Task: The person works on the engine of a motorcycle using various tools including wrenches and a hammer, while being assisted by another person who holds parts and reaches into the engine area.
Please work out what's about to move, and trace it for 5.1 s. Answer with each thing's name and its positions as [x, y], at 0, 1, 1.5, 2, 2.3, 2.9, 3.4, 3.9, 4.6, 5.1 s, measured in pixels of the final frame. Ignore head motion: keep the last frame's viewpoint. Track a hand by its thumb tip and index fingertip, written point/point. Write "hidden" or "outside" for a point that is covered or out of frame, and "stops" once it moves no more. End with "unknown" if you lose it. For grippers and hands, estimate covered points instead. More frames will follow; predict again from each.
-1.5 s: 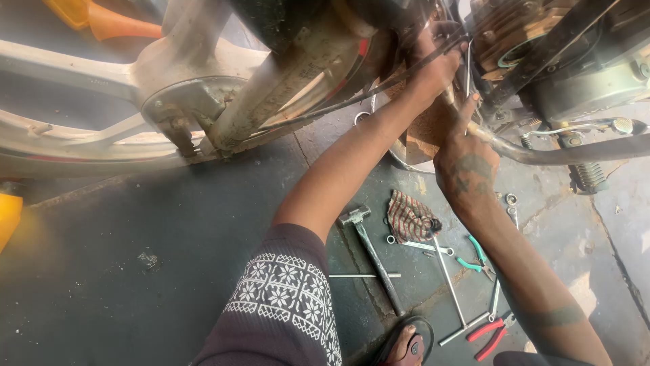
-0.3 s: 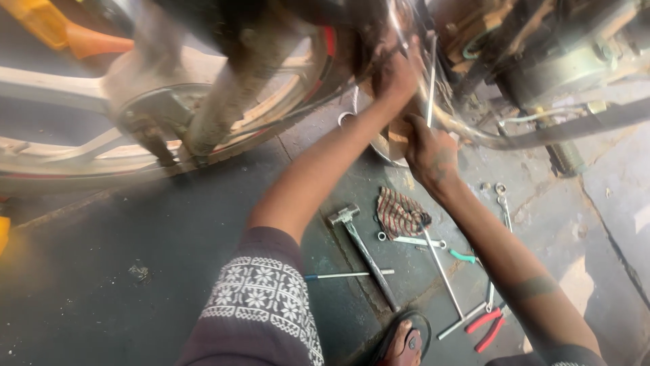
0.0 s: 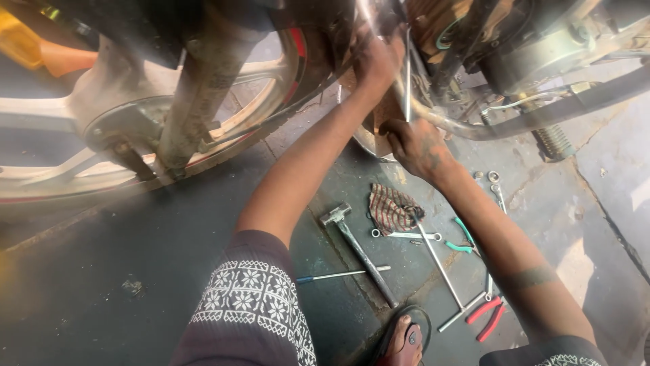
silver ring wrench: [408, 81] [357, 187] [357, 188] [383, 187] [390, 204] [426, 72] [423, 69] [417, 64] [423, 54] [413, 66]
left hand: [398, 32]/[379, 26] [402, 50]/[382, 25] [408, 42]/[394, 18] [380, 92]/[360, 73] [336, 213]/[332, 201] [405, 68]/[377, 46] [414, 44]/[408, 41] [405, 43]/[409, 48] [412, 36]/[421, 28] [411, 43]/[406, 38]
right hand: [391, 134]/[382, 131] [379, 199]/[362, 193] [379, 201]/[366, 197] [400, 207]/[389, 184] [404, 213]/[406, 225] [441, 99]/[436, 87] [432, 87]/[431, 76] [426, 75]/[419, 63] [430, 72]/[428, 66] [413, 84]/[402, 87]

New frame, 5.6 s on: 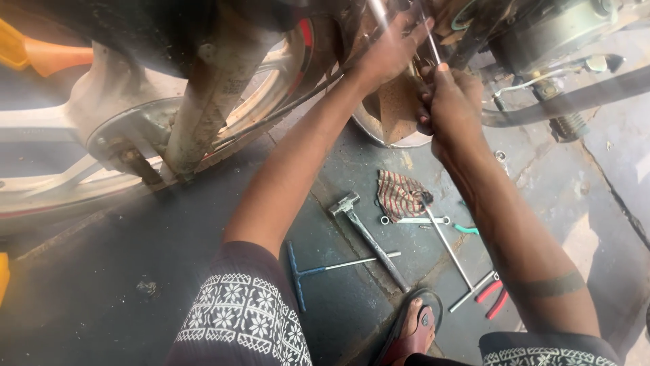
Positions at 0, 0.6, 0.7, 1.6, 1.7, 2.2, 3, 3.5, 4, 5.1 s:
silver ring wrench: [434, 49] [429, 43] [429, 44] [420, 63] [420, 65] [403, 99] [373, 189] [405, 205] [406, 214] [625, 74]
left hand: [431, 24]/[418, 12] [436, 33]/[421, 16] [432, 35]/[421, 25] [409, 17]/[406, 11] [411, 18]/[403, 9] [405, 28]/[395, 10] [404, 26]/[399, 14] [396, 32]/[387, 23] [394, 33]/[400, 28] outside
right hand: [439, 63]/[423, 77] [444, 64]/[422, 90] [446, 65]/[420, 91] [411, 89]/[412, 111] [410, 89]/[413, 104] [403, 136]/[411, 147] [391, 207]/[401, 217] [418, 218]/[418, 223] [418, 226]/[419, 230] outside/[618, 124]

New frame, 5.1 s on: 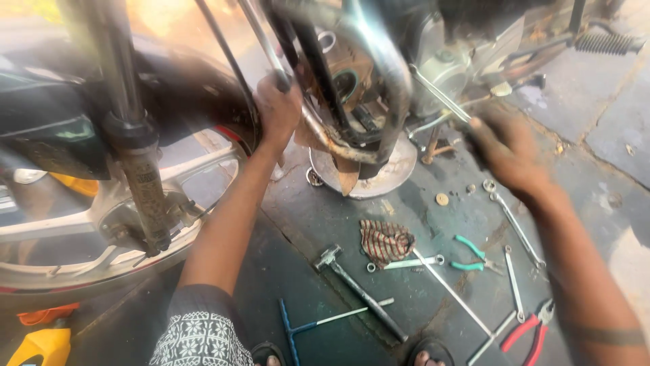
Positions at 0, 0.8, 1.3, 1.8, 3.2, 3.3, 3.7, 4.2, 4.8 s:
silver ring wrench: [445, 99] [419, 232] [418, 267] [409, 271] hidden hidden hidden hidden hidden
left hand: [295, 79]/[290, 83] [298, 77]/[288, 80] [318, 42]/[278, 33] [269, 58]/[259, 38] [299, 83]/[299, 76] [301, 85]/[302, 79] [304, 96]/[302, 98] [310, 116]/[308, 120] [302, 183]/[299, 175]
right hand: [476, 128]/[466, 135] [409, 246]/[414, 263] [407, 278]/[411, 295] [401, 281]/[400, 297] [360, 93]/[363, 80] [355, 88]/[360, 73] [369, 60]/[363, 57] [361, 65]/[356, 65] [369, 61]/[366, 62]

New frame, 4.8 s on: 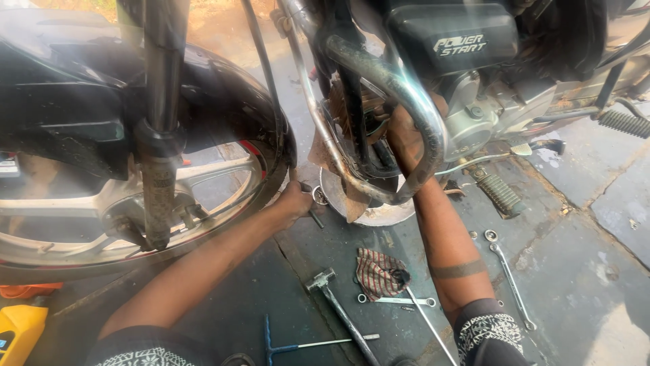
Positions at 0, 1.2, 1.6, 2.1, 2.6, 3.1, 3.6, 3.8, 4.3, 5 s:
silver ring wrench: hidden hidden hidden hidden [384, 117] [420, 95] [457, 72] [462, 73] [450, 80] hidden
left hand: [312, 198]/[309, 189] [323, 111]/[317, 93] [329, 126]/[327, 90] [336, 124]/[337, 106] [333, 120]/[334, 115] [338, 101]/[333, 85] [329, 88]/[330, 89] [337, 76]/[339, 70] [329, 76]/[341, 75] [328, 79]/[331, 79]
right hand: [403, 94]/[399, 93] [401, 84]/[387, 88] [405, 87]/[396, 79] [378, 102]/[372, 97] [375, 113]/[372, 105] [395, 97]/[392, 92] [417, 57]/[438, 43] [419, 59]/[443, 45] [404, 72]/[422, 57] [397, 74]/[407, 62]

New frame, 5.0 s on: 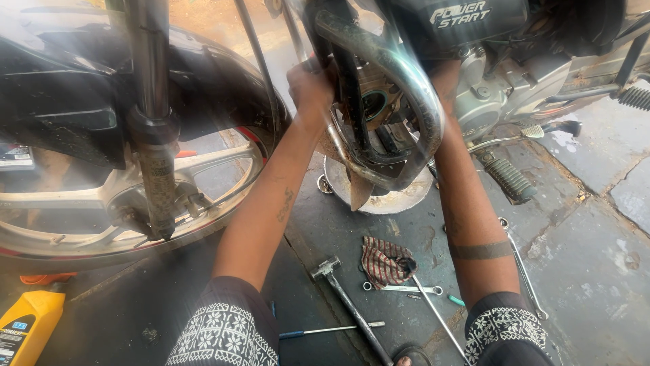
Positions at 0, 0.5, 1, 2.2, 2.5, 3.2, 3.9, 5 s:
left hand: [329, 64]/[332, 63] [334, 81]/[336, 61] [325, 83]/[326, 67] [318, 75]/[329, 73] [329, 87]/[340, 80] [332, 78]/[340, 70] [334, 78]/[339, 73] [329, 63]/[332, 55]
right hand: [398, 57]/[409, 45] [393, 55]/[399, 47] [390, 66]/[391, 60] [392, 64]/[386, 65] [391, 62]/[386, 65] [389, 58]/[384, 57] [391, 65]/[386, 53] [392, 72]/[390, 56]

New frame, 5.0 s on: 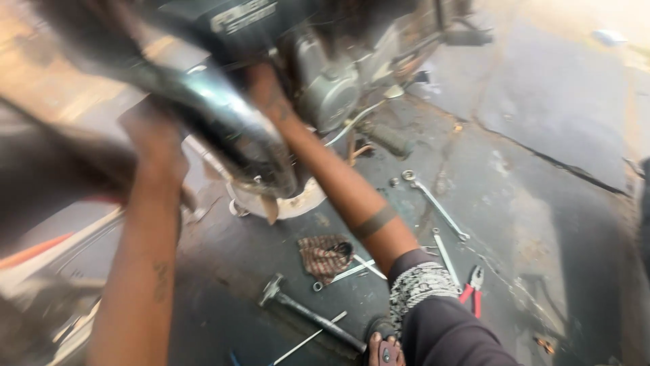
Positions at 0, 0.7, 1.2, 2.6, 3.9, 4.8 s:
silver ring wrench: hidden [286, 58] hidden hidden [301, 82] [321, 164]
left hand: [169, 96]/[170, 86] [169, 97]/[192, 102] [150, 87]/[180, 91] [202, 107]/[211, 107] [189, 137]/[189, 121] [271, 169]/[279, 182]
right hand: [242, 85]/[233, 69] [249, 68]/[245, 56] [234, 105]/[228, 99] [245, 81]/[246, 75] [245, 77]/[236, 62] [301, 174]/[287, 168]

